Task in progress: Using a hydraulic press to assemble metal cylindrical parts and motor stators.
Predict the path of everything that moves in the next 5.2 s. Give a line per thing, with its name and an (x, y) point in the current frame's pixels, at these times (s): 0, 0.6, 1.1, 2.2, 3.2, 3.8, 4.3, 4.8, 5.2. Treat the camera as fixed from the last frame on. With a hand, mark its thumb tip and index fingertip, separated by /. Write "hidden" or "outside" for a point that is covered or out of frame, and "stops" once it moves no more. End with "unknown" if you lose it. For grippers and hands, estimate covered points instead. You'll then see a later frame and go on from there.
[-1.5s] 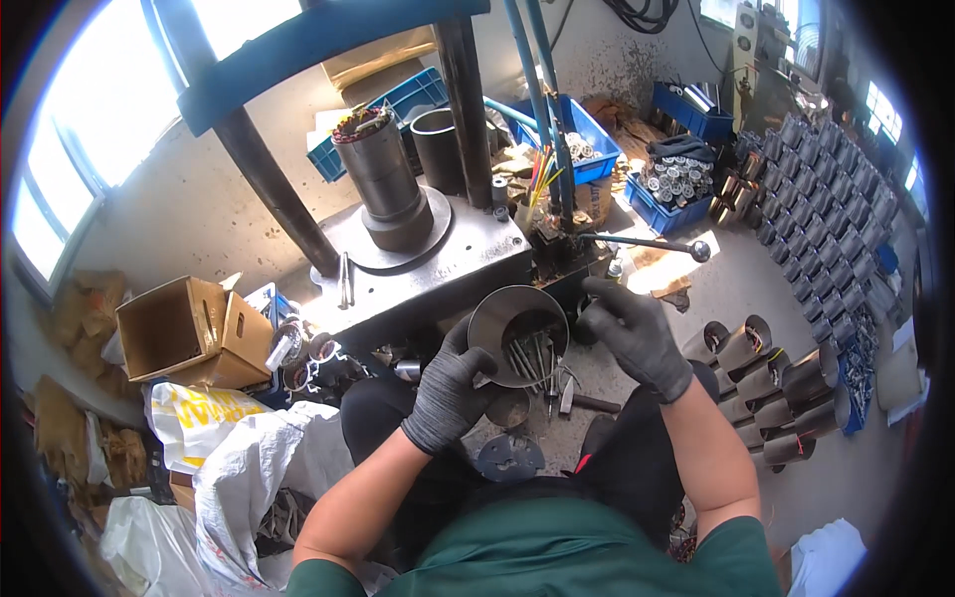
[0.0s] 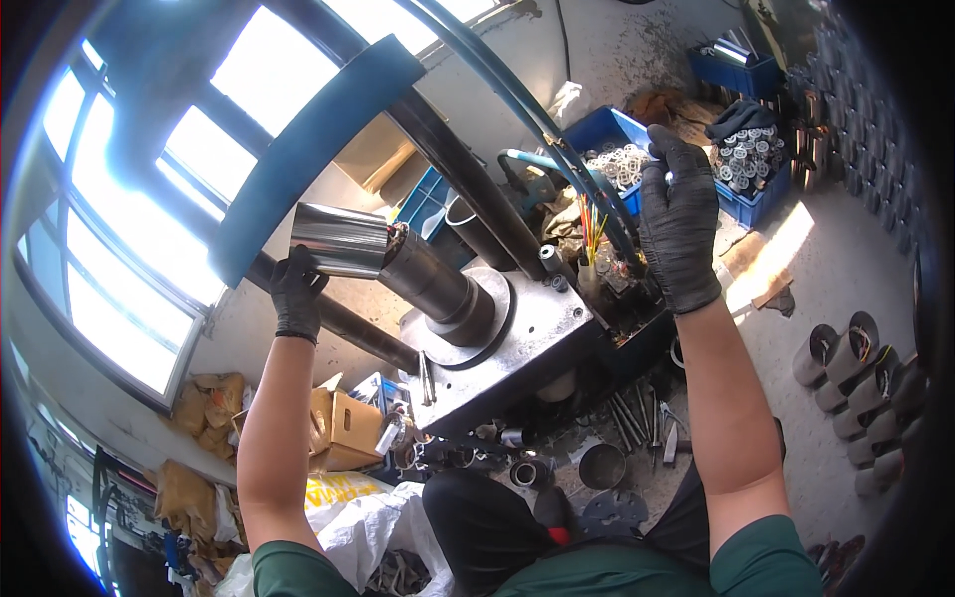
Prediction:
shiny steel cylindrical sleeve: (340, 242) (354, 220) (354, 219) (358, 225) stops
press control lever with black knob: (660, 301) (660, 301) (660, 301) (660, 301) (669, 342) (664, 344) (664, 344) (642, 339) (660, 342)
left hand: (301, 249)/(303, 258) (342, 245)/(324, 231) (334, 199)/(325, 204) (340, 200)/(329, 214) (465, 321)/(435, 311) stops
right hand: (658, 164)/(653, 130) (653, 154)/(647, 143) (647, 161)/(647, 115) (655, 166)/(652, 164) (748, 430)/(753, 418) (743, 418)/(760, 406) (753, 404)/(763, 394) (746, 376)/(745, 365) (759, 403)/(756, 400)

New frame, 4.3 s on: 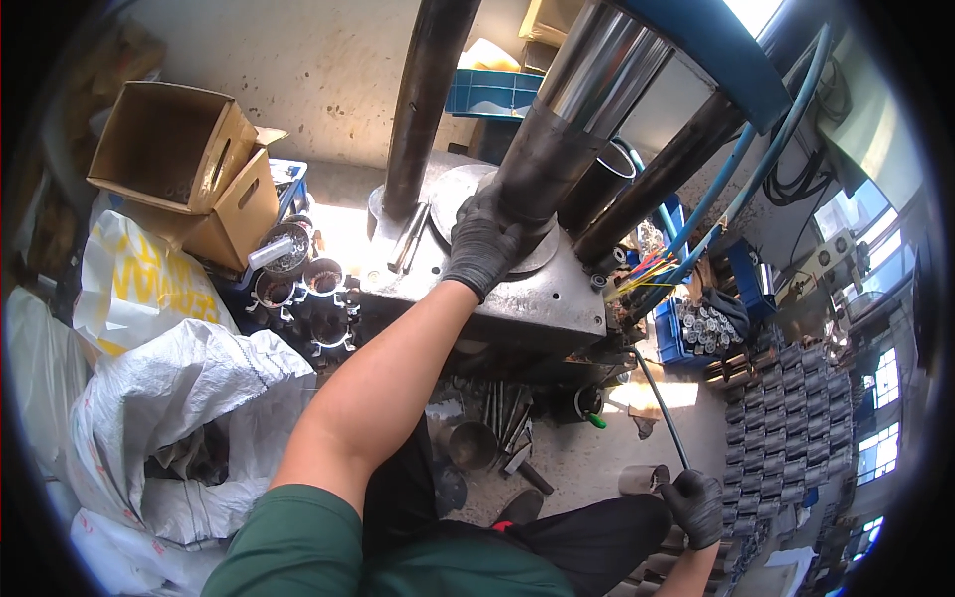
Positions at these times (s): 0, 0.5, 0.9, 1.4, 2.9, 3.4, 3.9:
right hand: (667, 490)/(675, 488) (689, 471)/(687, 464) (675, 493)/(672, 489) (669, 491)/(675, 489) (691, 479)/(684, 473) stops

